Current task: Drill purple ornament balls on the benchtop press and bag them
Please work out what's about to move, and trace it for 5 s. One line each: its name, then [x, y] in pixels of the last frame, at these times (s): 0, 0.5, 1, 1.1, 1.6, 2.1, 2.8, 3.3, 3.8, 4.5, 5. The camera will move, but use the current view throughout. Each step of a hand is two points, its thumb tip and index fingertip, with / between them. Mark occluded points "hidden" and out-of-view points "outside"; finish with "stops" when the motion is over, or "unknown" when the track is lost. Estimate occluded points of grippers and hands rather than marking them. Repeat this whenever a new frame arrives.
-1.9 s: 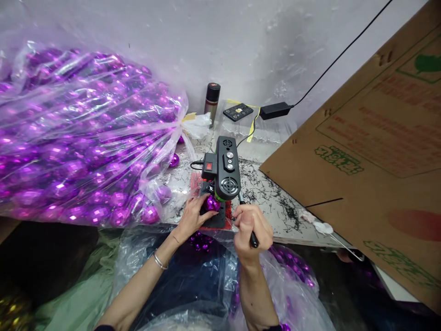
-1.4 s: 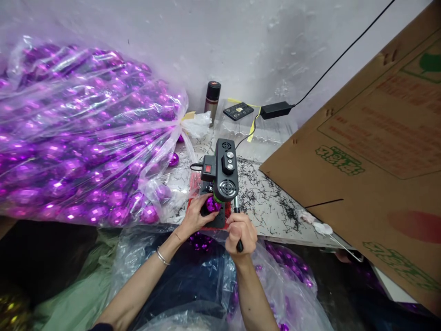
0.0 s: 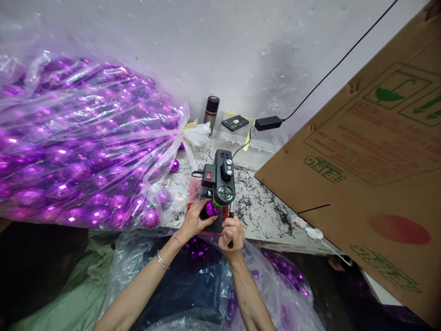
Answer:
black press lever handle: [231, 242] [241, 242] [238, 241] [238, 241] [250, 235] [249, 237] [247, 240] [241, 243] [235, 243] [249, 239] [241, 242]
purple ornament ball: [212, 209] [206, 239] hidden hidden hidden hidden hidden hidden hidden hidden hidden
purple ornament ball: [174, 165] [174, 165] [174, 163] [177, 165] [198, 205] [210, 205] [213, 208] [212, 208] [213, 208] [212, 207] [198, 251]
left hand: [214, 214]/[212, 200] [202, 234]/[201, 217] [177, 169]/[176, 159] [179, 168]/[177, 159] [196, 206]/[196, 196] [210, 213]/[206, 198] [213, 216]/[211, 200] [212, 216]/[210, 200] [213, 216]/[211, 200] [213, 216]/[209, 200] [196, 209]/[199, 195]
right hand: [230, 228]/[221, 234] [237, 221]/[226, 234] [235, 222]/[225, 234] [235, 221]/[225, 234] [241, 212]/[231, 225] [239, 215]/[231, 228] [239, 217]/[228, 228] [237, 222]/[225, 231] [235, 228]/[223, 233] [239, 216]/[230, 229] [235, 222]/[226, 235]

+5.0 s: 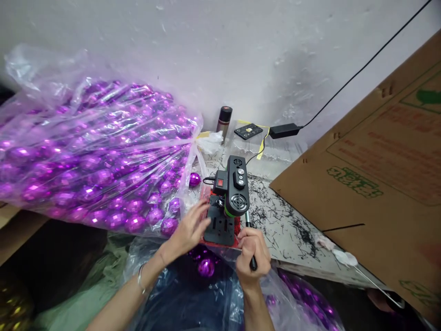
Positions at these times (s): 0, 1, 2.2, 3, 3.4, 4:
purple ornament ball: [194, 180] [205, 213] [222, 221] stops
left hand: [206, 220]/[209, 205] [202, 208]/[205, 198] [224, 231]/[222, 211] stops
right hand: [247, 238]/[237, 252] [248, 233]/[239, 248] [249, 238]/[237, 246] [247, 243]/[234, 250] [246, 246]/[233, 251] [245, 248]/[232, 251]

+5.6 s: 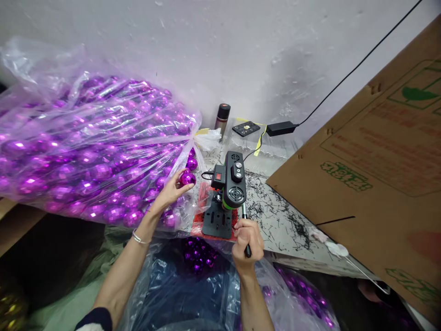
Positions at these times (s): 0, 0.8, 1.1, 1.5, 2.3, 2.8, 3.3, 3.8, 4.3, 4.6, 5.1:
black press lever handle: [247, 249] [258, 250] [256, 250] [255, 251] [246, 254] [243, 249] [251, 252] [249, 250] [256, 249] [254, 251] [254, 252]
magenta-purple ornament ball: [187, 180] [214, 212] [217, 219] [219, 216] [222, 216] [222, 215] [209, 244] hidden hidden hidden hidden
purple ornament ball: [192, 164] [192, 164] [192, 164] [192, 164] [192, 164] [192, 164] [192, 164] [190, 172] [213, 212] [217, 207] [221, 211]
left hand: [194, 184]/[189, 171] [217, 219]/[213, 205] [219, 225]/[218, 209] [223, 225]/[220, 207] [225, 226]/[222, 208] [225, 224]/[222, 206] [200, 208]/[203, 195] [196, 172]/[188, 168] [215, 220]/[211, 206] [218, 216]/[212, 201] [222, 224]/[219, 206]
right hand: [245, 228]/[234, 240] [251, 223]/[238, 233] [250, 225]/[237, 234] [249, 227]/[236, 236] [243, 238]/[231, 242] [242, 235]/[231, 241] [247, 229]/[236, 242] [244, 229]/[234, 240] [250, 224]/[238, 237] [248, 226]/[236, 236] [249, 229]/[236, 237]

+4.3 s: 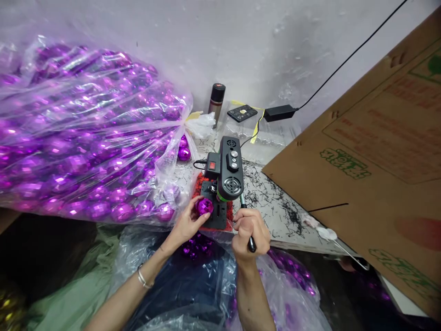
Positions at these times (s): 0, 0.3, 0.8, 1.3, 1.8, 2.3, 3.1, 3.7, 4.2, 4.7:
black press lever handle: [252, 244] [249, 245] [249, 246] [243, 247] [241, 247] [238, 243] [243, 243] [249, 244] stops
purple ornament ball: [205, 207] [209, 201] [213, 206] [216, 207] [215, 205] [215, 206] [195, 263] hidden hidden hidden
purple ornament ball: [184, 154] [184, 154] [184, 154] [184, 154] [184, 154] [184, 154] [183, 152] [175, 166] [206, 204] [215, 205]
left hand: [209, 212]/[205, 197] [212, 206]/[206, 192] [217, 215]/[213, 197] [220, 217]/[216, 198] [221, 216]/[217, 198] [220, 214]/[217, 196] [187, 160]/[190, 151] [178, 162]/[177, 158] [210, 211]/[203, 194] [217, 211]/[213, 195]
right hand: [245, 218]/[233, 231] [242, 220]/[231, 230] [244, 222]/[230, 231] [240, 228]/[227, 232] [238, 231]/[226, 234] [236, 230]/[224, 233] [239, 223]/[229, 235] [244, 219]/[232, 232] stops

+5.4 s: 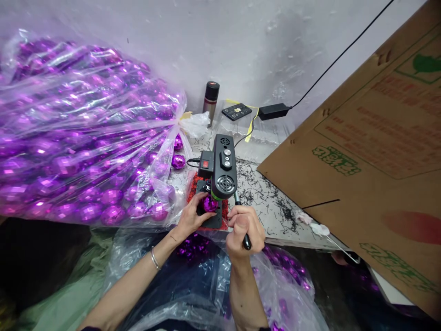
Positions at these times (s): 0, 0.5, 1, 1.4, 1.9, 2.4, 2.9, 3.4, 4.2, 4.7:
black press lever handle: [246, 240] [248, 240] [236, 243] [236, 245] [234, 244] [237, 244] stops
purple ornament ball: [210, 204] [211, 206] [211, 206] [211, 207] [211, 207] [211, 206] [209, 235] hidden hidden hidden
purple ornament ball: [178, 162] [178, 162] [178, 162] [178, 162] [178, 162] [178, 162] [178, 162] [180, 158] [204, 203] [211, 204]
left hand: [212, 212]/[207, 195] [213, 214]/[209, 197] [214, 214]/[210, 197] [214, 214]/[210, 197] [214, 214]/[210, 197] [215, 213]/[210, 196] [185, 194]/[191, 182] [187, 164]/[179, 148] [208, 210]/[202, 193] [215, 213]/[210, 195]
right hand: [239, 215]/[227, 227] [241, 213]/[228, 228] [236, 225]/[221, 231] [235, 227]/[221, 232] [234, 228]/[220, 233] [237, 224]/[224, 233] stops

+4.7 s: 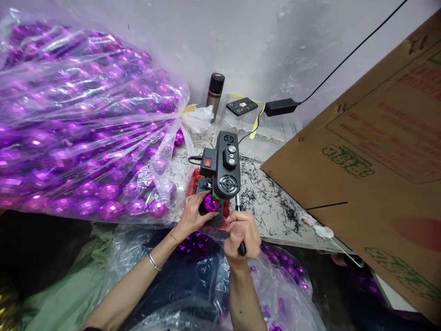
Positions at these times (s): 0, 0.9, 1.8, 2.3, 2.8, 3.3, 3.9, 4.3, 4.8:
black press lever handle: [242, 246] [236, 245] [239, 243] [237, 244] [253, 243] [250, 244] [249, 244] [244, 245] [236, 244]
purple ornament ball: [212, 202] [212, 203] [175, 249] hidden hidden hidden hidden hidden hidden
purple ornament ball: [178, 138] [178, 138] [178, 138] [177, 147] [193, 205] [209, 200] [212, 202] stops
left hand: [216, 211]/[211, 193] [218, 211]/[212, 193] [180, 161]/[184, 151] [182, 154]/[179, 143] [198, 209]/[194, 191] [212, 208]/[209, 190] [215, 209]/[212, 192] stops
right hand: [237, 224]/[224, 232] [235, 230]/[221, 233] [237, 221]/[223, 233] [236, 223]/[222, 232] [246, 214]/[230, 231] [243, 216]/[229, 230] [241, 217]/[229, 231] [239, 220]/[225, 232] [237, 226]/[222, 233]

